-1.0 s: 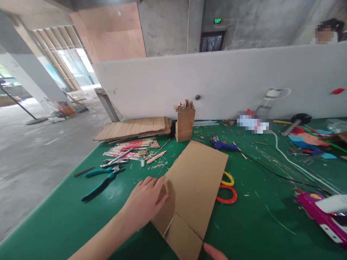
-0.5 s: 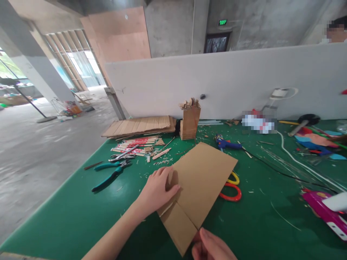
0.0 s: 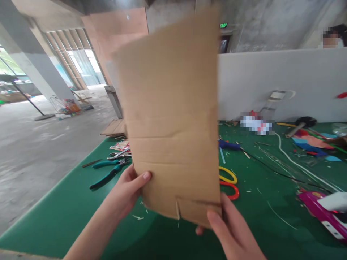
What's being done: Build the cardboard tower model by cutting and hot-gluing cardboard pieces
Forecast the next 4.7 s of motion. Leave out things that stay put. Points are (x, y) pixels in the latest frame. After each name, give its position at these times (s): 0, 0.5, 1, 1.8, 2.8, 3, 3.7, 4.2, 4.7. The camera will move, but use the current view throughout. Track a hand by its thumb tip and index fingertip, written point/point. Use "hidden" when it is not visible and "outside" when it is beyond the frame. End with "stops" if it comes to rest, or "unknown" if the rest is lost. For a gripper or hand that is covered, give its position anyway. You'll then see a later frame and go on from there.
large cardboard sheet: (172, 119) (157, 123) (161, 130) (157, 132) (158, 132) (158, 133) (156, 125) (157, 124) (153, 122)
left hand: (152, 171)/(153, 160) (154, 149)/(154, 144) (157, 151)/(157, 146) (158, 151)/(159, 147) (158, 151)/(159, 147) stops
right hand: (203, 193)/(194, 184) (183, 157)/(179, 152) (186, 158)/(182, 154) stops

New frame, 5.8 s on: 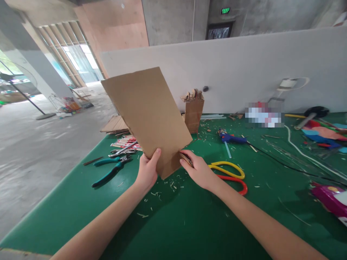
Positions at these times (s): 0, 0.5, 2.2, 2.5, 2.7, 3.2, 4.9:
large cardboard sheet: (150, 118) (159, 123) (159, 134) (164, 135) (169, 139) (172, 139) (168, 136)
small cardboard rectangle: (187, 159) (191, 159) (170, 173) (169, 178) (171, 184) (180, 188) (182, 183)
right hand: (181, 160)/(177, 153) (188, 157)/(183, 153) (165, 192)/(163, 162) (168, 196)/(166, 167) (168, 201)/(163, 166) (174, 177)/(167, 164) (173, 173)/(170, 168)

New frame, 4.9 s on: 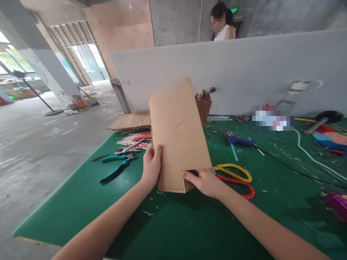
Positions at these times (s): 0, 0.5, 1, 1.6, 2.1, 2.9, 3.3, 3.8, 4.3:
large cardboard sheet: (179, 136) (185, 138) (180, 137) (158, 129) (157, 133) (156, 138) stops
small cardboard rectangle: (189, 183) (189, 190) (191, 180) (193, 169) (224, 166) (215, 165) (197, 136) (186, 139) (191, 148)
blue hot glue gun: (238, 140) (238, 140) (238, 140) (238, 140) (238, 140) (238, 140) (238, 140) (233, 138) (249, 136)
left hand: (160, 145)/(162, 151) (165, 145)/(166, 152) (160, 144)/(163, 150) (145, 139)/(148, 145) unknown

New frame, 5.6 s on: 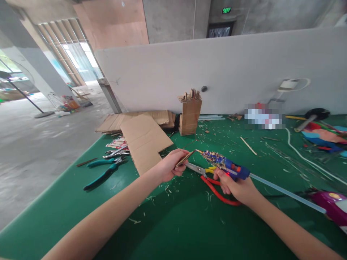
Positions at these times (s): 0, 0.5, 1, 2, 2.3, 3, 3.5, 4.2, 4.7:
right hand: (216, 170)/(216, 179) (214, 171)/(219, 180) (213, 170)/(219, 183) (211, 171)/(221, 187) (210, 173)/(220, 188) (212, 171)/(222, 188) (211, 171)/(222, 190) (210, 174)/(220, 191) (209, 175)/(215, 184)

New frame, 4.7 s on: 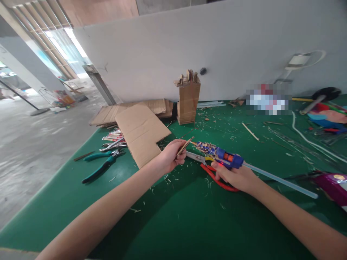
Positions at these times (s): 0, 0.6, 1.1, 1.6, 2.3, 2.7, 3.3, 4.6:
blue hot glue gun: (221, 155) (219, 156) (215, 164) (213, 167) (219, 155) (218, 157) (215, 165) (218, 162)
right hand: (208, 162)/(215, 172) (207, 164)/(212, 172) (206, 174)/(208, 173) (205, 177)/(212, 179) (206, 164)/(207, 167) (206, 167)/(209, 169) (205, 179)/(210, 176) (206, 171)/(208, 169)

